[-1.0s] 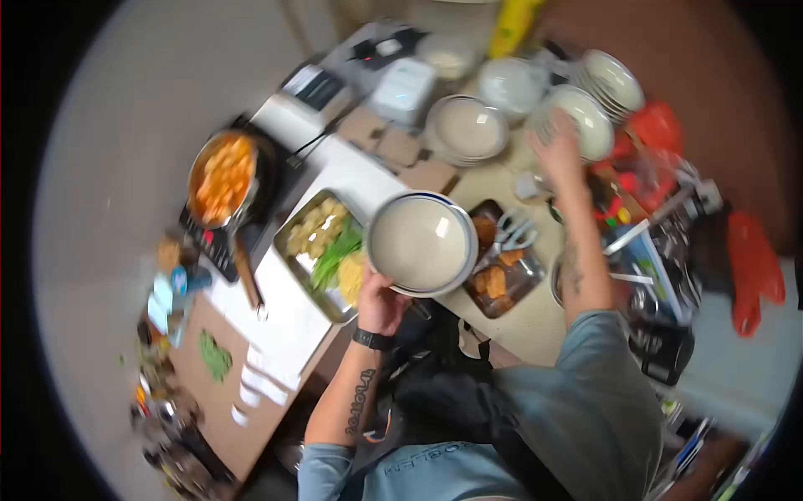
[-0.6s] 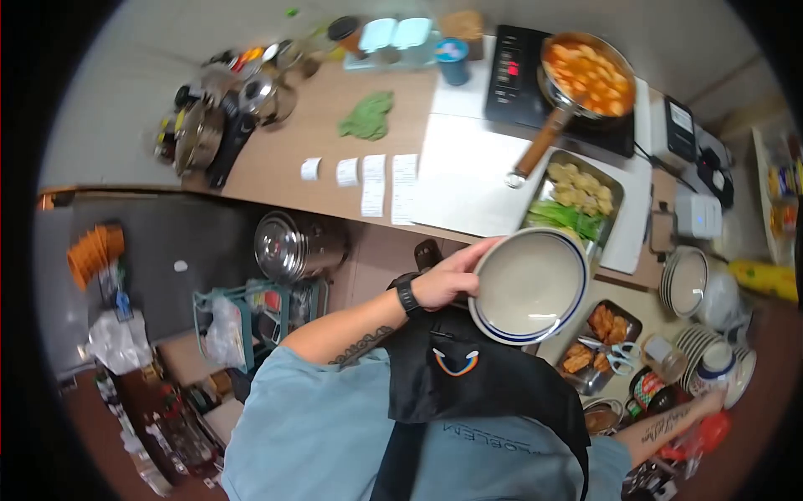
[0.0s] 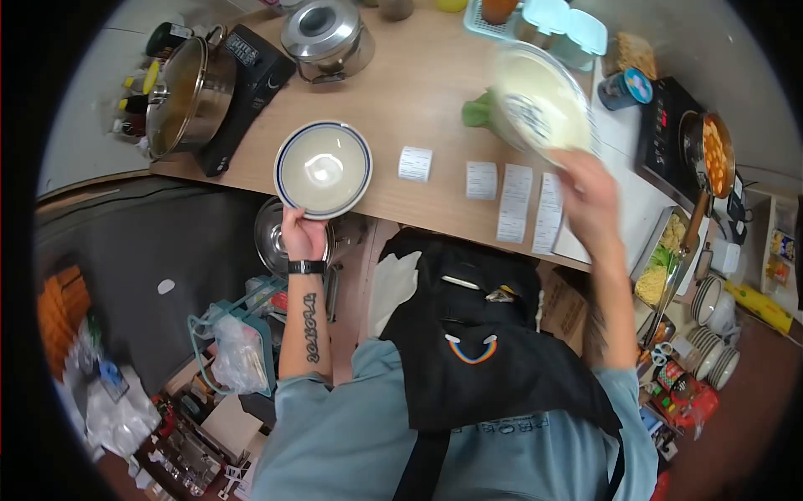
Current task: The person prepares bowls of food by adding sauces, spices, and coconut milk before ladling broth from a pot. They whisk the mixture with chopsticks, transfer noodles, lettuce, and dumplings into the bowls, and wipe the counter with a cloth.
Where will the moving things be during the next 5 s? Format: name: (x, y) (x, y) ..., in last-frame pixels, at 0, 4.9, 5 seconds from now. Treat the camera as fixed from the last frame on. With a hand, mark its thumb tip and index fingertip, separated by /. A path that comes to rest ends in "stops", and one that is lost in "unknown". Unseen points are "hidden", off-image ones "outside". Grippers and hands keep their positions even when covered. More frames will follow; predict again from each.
blue-striped rim bowl: (324, 169) (323, 140) (323, 140)
large bowl with blue floral pattern: (541, 103) (431, 93) (431, 93)

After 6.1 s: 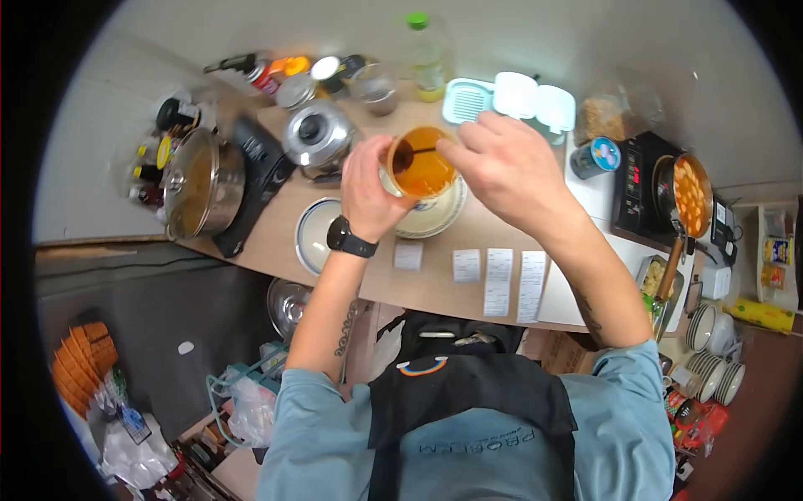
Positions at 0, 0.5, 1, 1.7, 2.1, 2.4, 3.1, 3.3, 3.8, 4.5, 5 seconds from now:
orange sauce cup: (420, 164) (309, 227) (291, 251) (289, 257) (287, 269) (287, 272) (330, 270) (368, 253) (484, 138) (461, 92) (468, 86)
black plastic cup lid: (577, 241) (576, 240) (576, 240) (576, 240) (576, 240) (576, 240) (576, 240) (561, 236) (539, 162) (464, 82) (469, 71)
dark sauce spoon: (420, 152) (288, 231) (307, 237) (328, 243) (325, 236) (332, 230) (323, 277) (367, 256) (491, 145) hidden hidden
left hand: (420, 182)/(391, 139) (308, 247)/(274, 220) (290, 266)/(262, 243) (284, 276)/(259, 255) (283, 287)/(257, 266) (283, 289)/(258, 270) (319, 282)/(296, 251) (359, 269)/(337, 231) (471, 163)/(462, 120) (476, 101)/(459, 76) (364, 125)/(347, 105)
right hand: (473, 155)/(465, 145) (315, 237)/(316, 232) (285, 269)/(288, 260) (356, 252)/(357, 254) (351, 244)/(354, 247) (356, 238)/(359, 239) (336, 279)/(341, 269) (522, 240)/(536, 226) (544, 180)/(560, 136) (483, 86)/(467, 60) (464, 88)/(458, 53)

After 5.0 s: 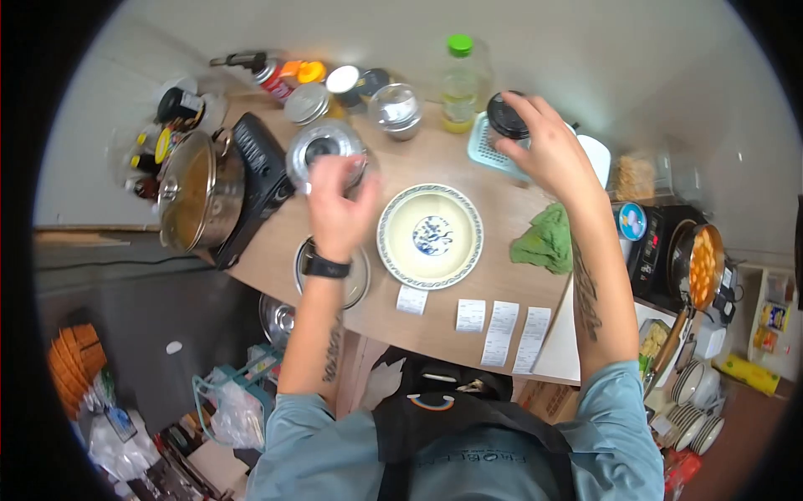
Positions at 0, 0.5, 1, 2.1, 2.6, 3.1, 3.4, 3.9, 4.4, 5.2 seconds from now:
steel pot lid with black knob: (324, 153) (276, 185) (305, 202) (335, 209) (331, 217) (351, 232) (348, 246) (351, 260) (356, 252) (333, 165)
long metal spoon: hidden hidden (329, 159) (361, 162) (364, 160) (366, 159) (373, 168) (439, 233) (447, 231) hidden
left hand: (384, 172)/(366, 145) (238, 209)/(245, 194) (263, 223)/(269, 210) (297, 222)/(308, 209) (294, 232)/(305, 218) (308, 248)/(320, 234) (306, 264)/(318, 249) (315, 275)/(327, 261) (320, 267)/(332, 252) (292, 184)/(292, 168)
right hand: (504, 142)/(504, 99) (341, 154)/(339, 145) (334, 147)/(343, 143) (396, 154)/(401, 159) (408, 162)/(405, 169) (411, 161)/(408, 168) (429, 170)/(425, 180) (475, 258)/(472, 252) (493, 248)/(486, 254) (371, 158)/(389, 153)

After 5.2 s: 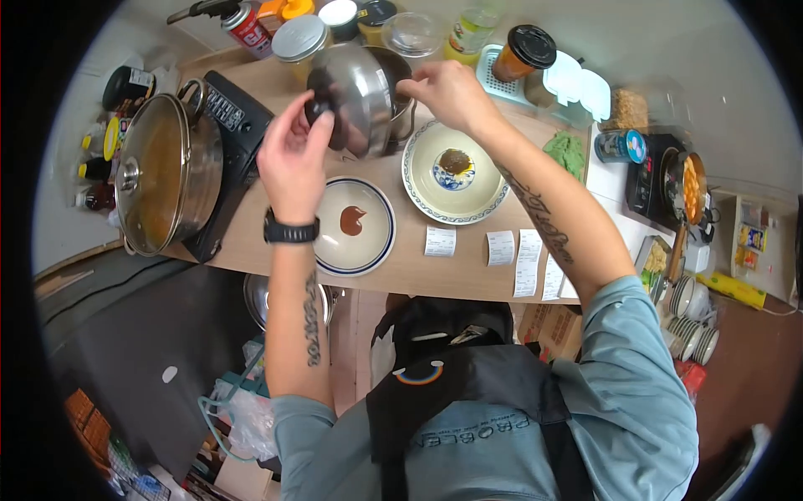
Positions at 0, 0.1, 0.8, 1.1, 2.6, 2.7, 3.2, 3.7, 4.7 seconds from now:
steel pot lid with black knob: (350, 100) (361, 80) stops
yellow spice box with pale blue flip lid: (558, 80) (558, 80) (558, 80) (558, 80) (558, 179) (525, 209) (385, 273) (297, 282) (346, 258)
black spice spoon: hidden hidden hidden hidden (578, 171) (542, 204) (393, 263) (368, 228) (481, 173)
left hand: (320, 117)/(313, 100) (346, 86)/(332, 70) (372, 82)/(361, 60) (377, 90)/(356, 56) (546, 222)/(546, 220) (514, 258)/(514, 248) (387, 323)/(382, 306) (311, 328)/(307, 314) (348, 308)/(354, 301)
right hand: (409, 85)/(421, 81) (447, 93)/(453, 93) (615, 170)/(634, 157) (646, 112)/(683, 129) (610, 168)/(608, 152) (568, 197)/(565, 186) (425, 254)/(418, 250) (404, 221)/(397, 219) (525, 185)/(511, 183)

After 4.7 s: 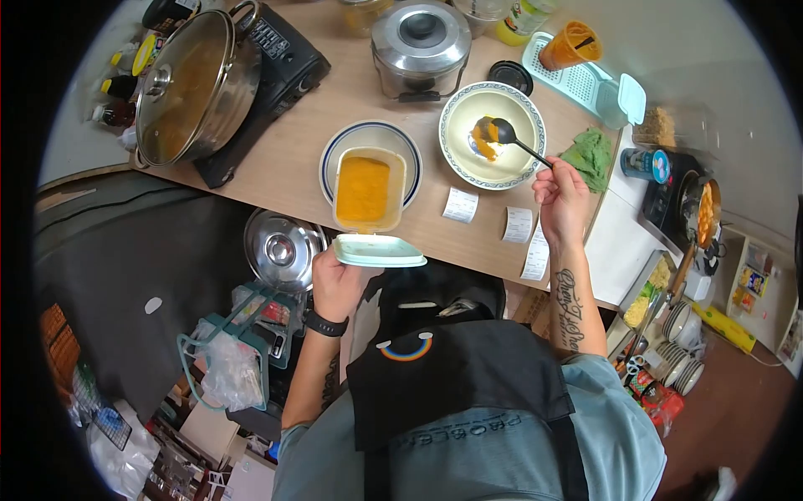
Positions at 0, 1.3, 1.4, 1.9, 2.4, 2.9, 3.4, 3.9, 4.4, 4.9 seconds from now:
black plastic cup lid: (509, 78) (682, 113) (663, 83) (625, 28) (579, 40) (580, 30) stops
yellow spice box with pale blue flip lid: (370, 195) (605, 106) (602, 96) (598, 80) stops
blue coconut milk can: (645, 164) (645, 164) (645, 164) (645, 164) (645, 164) (645, 164) (656, 160) (536, 143) (535, 120) (566, 119)
left hand: (362, 247)/(369, 241) (607, 127)/(598, 143) (608, 114)/(599, 131) (606, 111)/(578, 98) (583, 92)/(566, 66) (586, 72)/(563, 50) (564, 161)/(553, 130) (409, 277)/(402, 259) (361, 275)/(355, 260) (349, 273)/(343, 260)
right hand: (559, 162)/(546, 157) (696, 124)/(695, 134) (684, 95)/(686, 103) (648, 38)/(653, 42) (601, 68)/(605, 64) (652, 148)/(668, 145) (646, 163)/(672, 155) (552, 164)/(533, 124) (553, 137)/(525, 101) (576, 149)/(553, 100)

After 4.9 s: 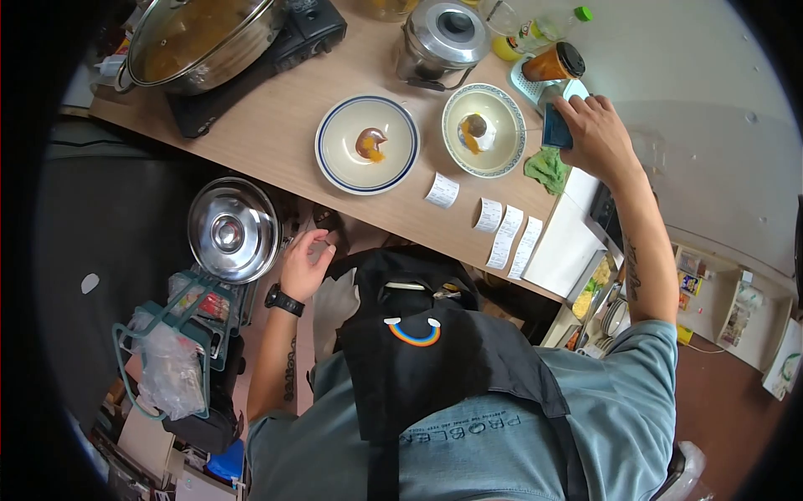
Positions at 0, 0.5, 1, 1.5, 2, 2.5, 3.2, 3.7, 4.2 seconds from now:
blue coconut milk can: (558, 125) (533, 167) (415, 164) (391, 142) (354, 124) (381, 141) (421, 167) (569, 231) (604, 204)
left hand: (331, 248)/(325, 233) (318, 254)/(313, 239) (310, 255)/(303, 241) (290, 260)/(283, 247) (282, 255)/(274, 242) (288, 256)/(280, 244) (295, 255)/(286, 241) (348, 265)/(349, 249) (452, 285)/(447, 269)
right hand: (569, 148)/(559, 108) (524, 179)/(548, 149) (427, 186)/(421, 140) (406, 150)/(377, 123) (368, 125)/(337, 106) (388, 145)/(361, 126) (398, 193)/(439, 147) (560, 231)/(584, 234) (580, 207)/(604, 204)

